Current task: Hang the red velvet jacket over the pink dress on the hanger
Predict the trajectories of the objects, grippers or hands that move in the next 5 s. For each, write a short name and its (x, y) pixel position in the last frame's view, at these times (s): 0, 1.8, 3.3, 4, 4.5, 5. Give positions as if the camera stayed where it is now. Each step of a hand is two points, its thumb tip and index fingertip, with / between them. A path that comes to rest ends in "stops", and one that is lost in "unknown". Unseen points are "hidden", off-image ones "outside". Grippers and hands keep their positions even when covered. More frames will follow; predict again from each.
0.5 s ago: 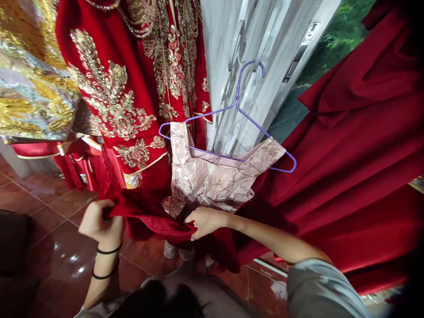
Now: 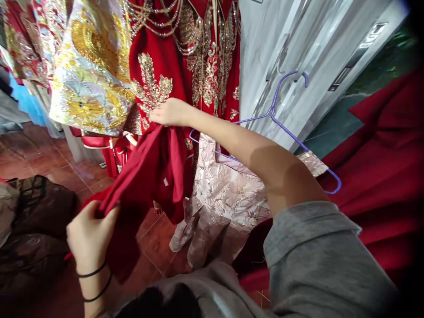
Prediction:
red velvet jacket: (142, 181) (209, 167) (208, 162) (227, 155) (237, 146) (242, 152)
left hand: (119, 203)/(109, 209) (250, 164)/(250, 159) (244, 132)/(247, 129) (213, 144)/(205, 136) (195, 110)/(190, 116) (213, 123)/(203, 136)
right hand: (155, 114)/(156, 120) (221, 111)/(227, 113) (253, 156)/(239, 128) (276, 160)/(274, 162) (316, 121)/(308, 118) (337, 122)/(323, 130)

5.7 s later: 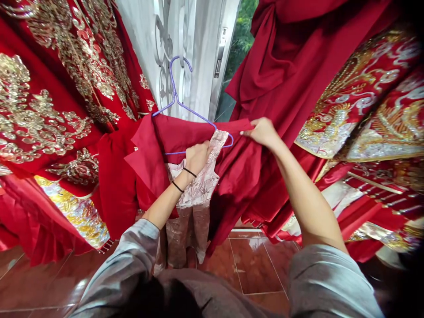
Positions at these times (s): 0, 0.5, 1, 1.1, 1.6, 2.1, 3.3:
red velvet jacket: (172, 155) (171, 161) (172, 160) (174, 157) (175, 159) (182, 160) (185, 167)
left hand: (214, 146)/(208, 148) (191, 143)/(198, 143) (155, 157)/(150, 156) (158, 158)/(156, 160) (131, 162)/(127, 158) (112, 183)/(113, 182) (175, 150)/(180, 155)
right hand: (242, 131)/(247, 135) (198, 180)/(204, 186) (195, 166)/(193, 172) (189, 166)/(183, 170) (182, 173)/(182, 175) (219, 167)/(219, 171) (158, 191)/(163, 171)

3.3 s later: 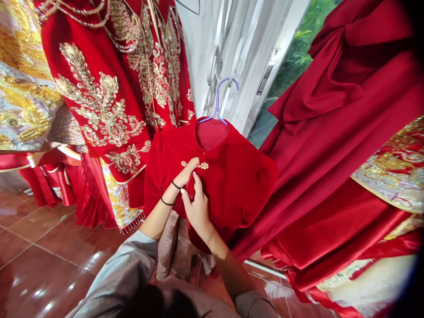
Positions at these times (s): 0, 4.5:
pink brocade dress: (179, 252) (202, 194)
left hand: (206, 159)/(209, 164) (167, 137)/(166, 139)
right hand: (183, 194)/(191, 176) (259, 153)/(255, 148)

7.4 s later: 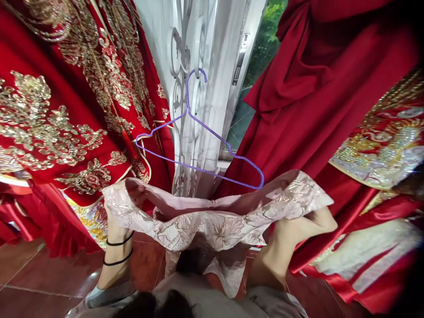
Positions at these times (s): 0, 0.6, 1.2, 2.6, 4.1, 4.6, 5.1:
pink brocade dress: (209, 231) (188, 218) (172, 202) (179, 202) (185, 198) (184, 200) (156, 207)
left hand: (126, 189)/(128, 184) (113, 186)/(100, 182) (102, 150)/(96, 142) (129, 148)/(123, 148) (137, 212)/(134, 205) (156, 207)/(160, 207) (172, 221)/(178, 200)
right hand: (283, 192)/(292, 213) (240, 157)/(242, 155) (238, 149)/(241, 146) (238, 150)/(235, 144) unknown

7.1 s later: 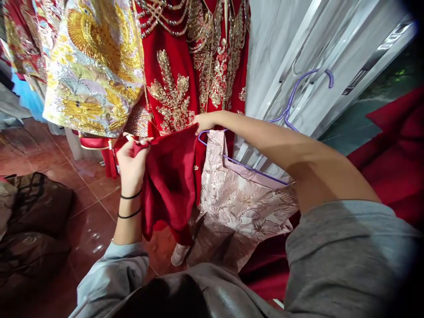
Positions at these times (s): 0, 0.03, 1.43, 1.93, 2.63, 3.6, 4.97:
red velvet jacket: (169, 181) (170, 181) (189, 160) (214, 177) (216, 179) (209, 178) (223, 176)
left hand: (150, 147)/(146, 150) (154, 147)/(150, 150) (184, 140)/(181, 148) (200, 167)/(198, 158) (195, 132)/(205, 143) (248, 141)/(245, 137) (252, 141)/(241, 137)
right hand: (192, 132)/(196, 129) (194, 133)/(200, 129) (228, 118)/(224, 118) (244, 123)/(228, 121) (274, 118)/(245, 119) unknown

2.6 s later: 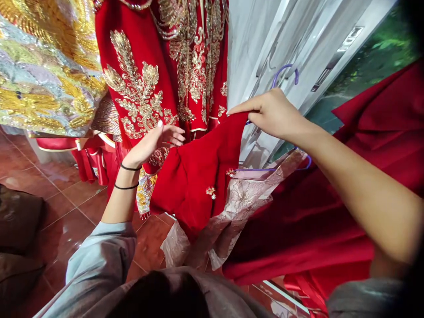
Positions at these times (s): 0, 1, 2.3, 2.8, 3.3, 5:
red velvet jacket: (199, 177) (193, 176) (206, 173) (207, 174) (229, 167) (236, 176)
left hand: (173, 129)/(186, 140) (229, 137)/(226, 133) (233, 136)/(222, 132) (233, 136)/(223, 131) (234, 135)/(224, 131) (273, 163)/(262, 169)

